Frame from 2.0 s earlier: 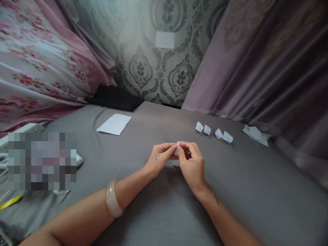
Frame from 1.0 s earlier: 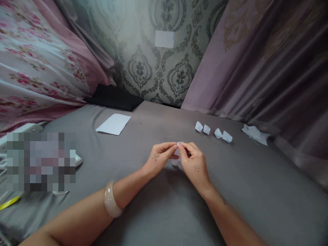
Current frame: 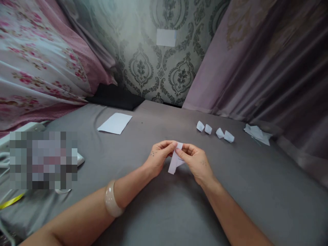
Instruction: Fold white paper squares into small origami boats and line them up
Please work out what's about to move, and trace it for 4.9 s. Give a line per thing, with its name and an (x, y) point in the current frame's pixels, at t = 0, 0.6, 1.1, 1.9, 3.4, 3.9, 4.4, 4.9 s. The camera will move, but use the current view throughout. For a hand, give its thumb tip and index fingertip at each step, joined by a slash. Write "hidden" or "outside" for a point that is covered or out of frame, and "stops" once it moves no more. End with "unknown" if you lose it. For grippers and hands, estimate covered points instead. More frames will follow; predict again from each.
folded white origami paper: (176, 158) (175, 159) (174, 159) (176, 160) (189, 156) (187, 145) (188, 149) (184, 150)
left hand: (178, 144)/(178, 146) (175, 146)/(175, 148) (175, 146)/(175, 148) (177, 145)/(177, 148) (180, 152)/(181, 153) (185, 158)/(181, 161) (184, 160)/(181, 163) (182, 152)/(180, 147)
right hand: (176, 148)/(176, 147) (178, 148)/(175, 146) (180, 154)/(173, 144) (178, 147)/(173, 151) (184, 148)/(186, 155) (181, 151)/(181, 152) (188, 145)/(186, 147) (184, 147)/(182, 149)

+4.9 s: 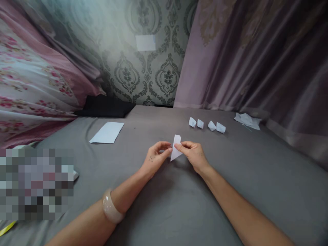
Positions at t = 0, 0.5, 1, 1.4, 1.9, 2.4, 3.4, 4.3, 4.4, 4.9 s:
folded white origami paper: (176, 148) (169, 146) (168, 143) (168, 143) (169, 145) (171, 150) (167, 157) stops
left hand: (174, 150)/(172, 146) (167, 143)/(167, 142) (168, 143)/(169, 142) (167, 143)/(169, 142) (168, 144)/(171, 142) (170, 146)/(173, 143) (167, 143)/(168, 145) (166, 145)/(166, 146) stops
right hand: (175, 144)/(174, 147) (175, 147)/(172, 143) (173, 152)/(167, 141) (171, 151)/(166, 140) (171, 146)/(167, 142) (173, 145)/(169, 147) (166, 150)/(164, 151) (167, 148)/(166, 145) (168, 149)/(164, 145) (171, 153)/(164, 147)

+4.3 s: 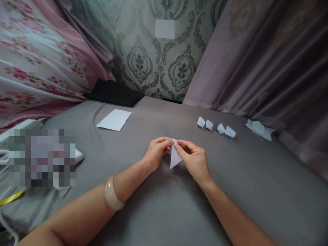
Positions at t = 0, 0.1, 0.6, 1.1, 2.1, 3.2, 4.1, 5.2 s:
folded white origami paper: (175, 154) (175, 155) (174, 155) (174, 156) (175, 162) (186, 157) (180, 145) (176, 152)
left hand: (175, 142)/(175, 143) (175, 142)/(174, 143) (175, 143)/(175, 144) (179, 142)/(177, 145) (181, 147)/(177, 148) (186, 153)/(186, 154) (174, 148)/(175, 149) (173, 149)/(178, 144)
right hand: (176, 145)/(174, 142) (177, 146)/(173, 142) (179, 151)/(172, 143) (181, 143)/(175, 147) (175, 150)/(176, 151) (192, 147)/(189, 148) (181, 151)/(180, 152) (185, 145)/(181, 143)

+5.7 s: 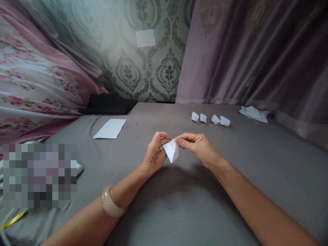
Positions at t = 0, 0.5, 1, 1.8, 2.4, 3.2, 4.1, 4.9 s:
folded white origami paper: (172, 150) (177, 151) (175, 148) (175, 149) (175, 149) (174, 151) (178, 142) (179, 143)
left hand: (173, 144)/(169, 140) (176, 144)/(176, 139) (175, 141)/(175, 141) (176, 145)/(175, 147) (176, 146)/(171, 150) (175, 142)/(172, 148) (173, 143)/(173, 145) (177, 144)/(176, 144)
right hand: (177, 140)/(175, 141) (180, 139)/(178, 142) (177, 140)/(174, 140) (176, 144)/(176, 149) (172, 153)/(171, 154) (170, 155)/(171, 156) (176, 143)/(176, 142) (179, 143)/(177, 142)

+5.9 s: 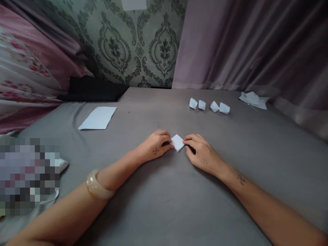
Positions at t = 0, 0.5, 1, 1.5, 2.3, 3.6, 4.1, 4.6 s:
left hand: (174, 146)/(173, 145) (171, 144)/(171, 146) (173, 139)/(171, 144) (173, 138)/(169, 143) (172, 138)/(171, 140) (166, 147)/(167, 147) stops
right hand: (188, 147)/(180, 145) (185, 145)/(180, 144) (184, 139)/(182, 143) (184, 139)/(184, 144) (183, 139)/(185, 144) (178, 148)/(173, 141) (180, 147)/(173, 139) (177, 139)/(174, 137)

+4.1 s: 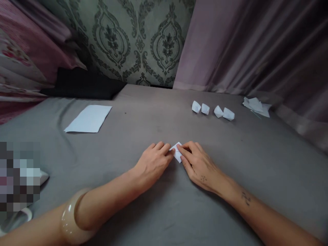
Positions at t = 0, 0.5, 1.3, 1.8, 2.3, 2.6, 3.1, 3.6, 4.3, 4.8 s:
folded white origami paper: (177, 152) (180, 153) (178, 153) (177, 148) (175, 144) (176, 145) (177, 149) (175, 147) stops
left hand: (168, 159)/(174, 152) (167, 157)/(172, 156) (165, 145)/(172, 142) (173, 140)/(173, 138) (178, 147)/(175, 148) (175, 147)/(173, 147) (173, 154)/(169, 156) (172, 149)/(171, 153) (171, 146)/(167, 150) (171, 145)/(166, 150)
right hand: (183, 158)/(175, 148) (179, 148)/(176, 144) (181, 150)/(177, 144) (181, 150)/(178, 145) (175, 149)/(174, 143) (180, 147)/(177, 147) (185, 152)/(184, 157) (181, 149)/(179, 153) (179, 146)/(181, 152) (179, 146)/(181, 152)

